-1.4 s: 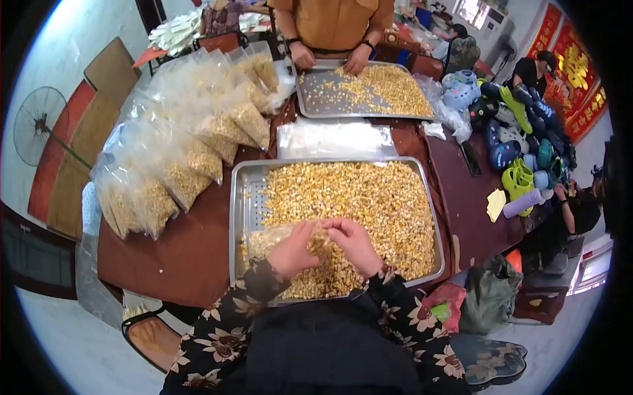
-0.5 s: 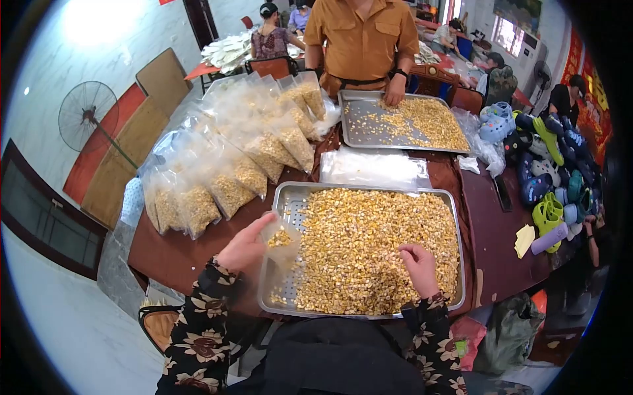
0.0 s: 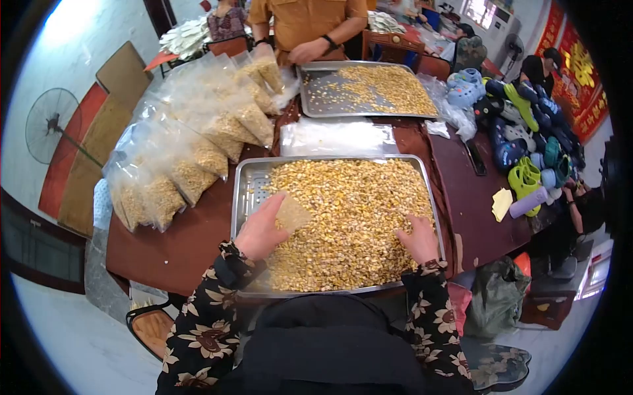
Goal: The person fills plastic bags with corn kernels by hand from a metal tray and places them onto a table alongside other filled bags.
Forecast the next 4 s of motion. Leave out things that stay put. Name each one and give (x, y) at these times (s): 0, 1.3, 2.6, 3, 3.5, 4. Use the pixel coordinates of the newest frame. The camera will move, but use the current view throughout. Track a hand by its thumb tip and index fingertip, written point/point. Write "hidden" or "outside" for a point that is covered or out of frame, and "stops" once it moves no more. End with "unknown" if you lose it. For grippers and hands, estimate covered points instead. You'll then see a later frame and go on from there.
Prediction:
clear plastic bag of corn kernels: (282, 237) (274, 223) (274, 223) (276, 224) (278, 227) (273, 222)
left hand: (287, 231)/(282, 195) (301, 244)/(298, 203) (306, 243)/(303, 204) (308, 245)/(305, 206) (309, 247)/(306, 208) (305, 240)/(300, 201)
right hand: (400, 233)/(411, 217) (324, 214)/(323, 203) (328, 204)/(328, 197) (372, 171)/(379, 159) (364, 200)/(365, 193) (335, 185)/(328, 187)

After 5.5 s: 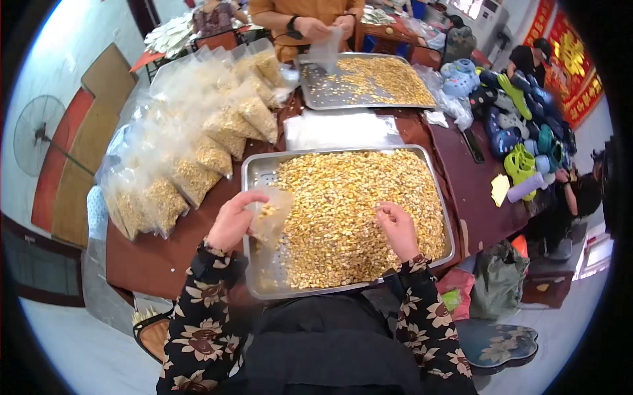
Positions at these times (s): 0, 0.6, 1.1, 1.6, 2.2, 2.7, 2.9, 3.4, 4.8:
clear plastic bag of corn kernels: (268, 227) (290, 227) (296, 226) (301, 219) (289, 217) (291, 215) stops
left hand: (248, 219)/(264, 201) (272, 219)/(277, 202) (281, 222)/(286, 196) (313, 226)/(310, 197) (316, 226)/(310, 195) (317, 226)/(308, 198) (317, 229)/(313, 200) stops
right hand: (378, 214)/(379, 210) (428, 199)/(438, 190) (412, 176)/(419, 176) (379, 173)/(372, 182) (352, 169)/(351, 182) (379, 192)/(374, 197) (388, 186)/(384, 188) (343, 180)/(340, 186) (329, 205)/(323, 200)

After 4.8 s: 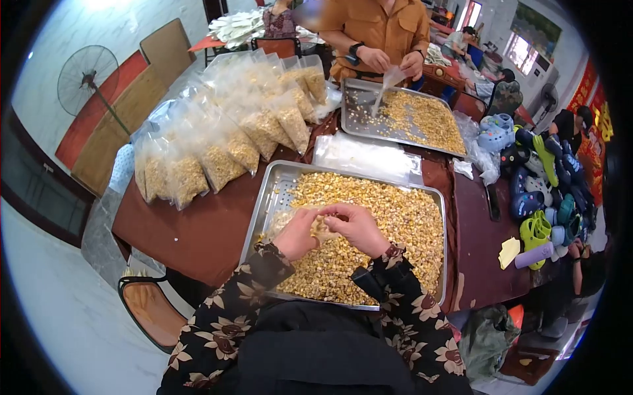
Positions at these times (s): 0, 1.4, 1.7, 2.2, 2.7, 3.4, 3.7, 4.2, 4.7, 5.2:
clear plastic bag of corn kernels: (295, 225) (287, 221) (281, 217) (283, 225) (288, 237) (307, 236) (302, 232) (270, 229) (299, 230) (297, 225)
left hand: (317, 240)/(320, 211) (308, 238)/(307, 205) (301, 235)/(305, 206) (279, 222)/(294, 199) (281, 221)/(289, 197) (303, 238)/(312, 203) (300, 236)/(307, 200) (258, 229)/(268, 191) (296, 239)/(298, 203) (311, 245)/(306, 202)
right hand: (328, 219)/(325, 214) (337, 216)/(336, 212) (311, 213)/(313, 208) (379, 243)/(385, 235) (407, 255)/(418, 246) (358, 230)/(357, 228) (314, 217)/(312, 214) (359, 229)/(358, 223) (354, 261)/(360, 243) (344, 224)/(344, 221)

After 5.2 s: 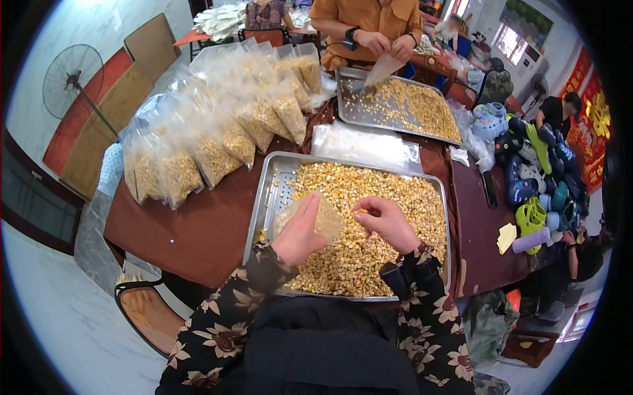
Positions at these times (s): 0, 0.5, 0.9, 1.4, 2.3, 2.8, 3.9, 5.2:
right hand: (357, 216)/(355, 212) (336, 206)/(330, 201) (348, 247)/(346, 218) (362, 225)/(363, 219) (366, 254)/(366, 222) (370, 237)/(371, 232) (355, 248)/(348, 235) (366, 244)/(365, 216)

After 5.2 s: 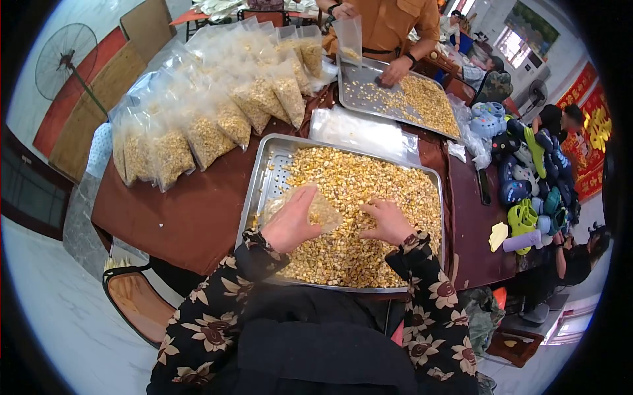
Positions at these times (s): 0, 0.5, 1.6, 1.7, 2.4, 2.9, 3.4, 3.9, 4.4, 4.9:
left hand: (319, 226)/(313, 186) (323, 228)/(318, 188) (319, 230)/(315, 190) (321, 230)/(317, 191) (330, 230)/(320, 190) (330, 237)/(327, 199) (333, 239)/(335, 203) (334, 238)/(337, 204) stops
right hand: (363, 234)/(364, 205) (374, 228)/(373, 220) (354, 240)/(353, 214) (360, 236)/(358, 221) (333, 213)/(328, 204) (376, 257)/(381, 221) (368, 231)/(369, 224) (366, 232)/(366, 211) (371, 252)/(376, 227) (355, 231)/(355, 221)

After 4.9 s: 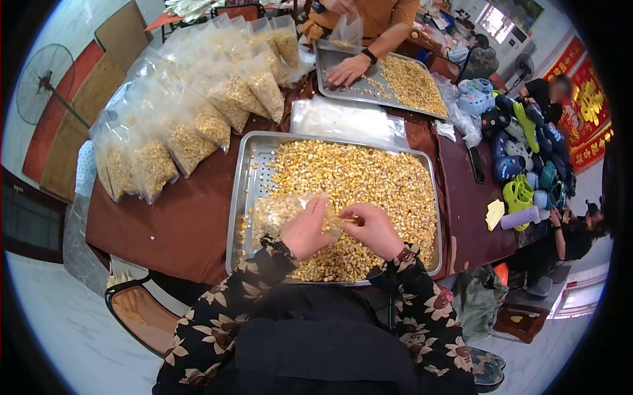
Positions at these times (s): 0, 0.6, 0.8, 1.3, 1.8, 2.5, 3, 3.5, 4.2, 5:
right hand: (344, 227)/(344, 216) (350, 243)/(351, 216) (358, 231)/(358, 221) (342, 223)/(340, 208) (377, 258)/(386, 230) (345, 225)/(347, 217) (380, 173)/(388, 156) (370, 200)/(369, 191) (338, 213)/(336, 206) (363, 225)/(363, 216)

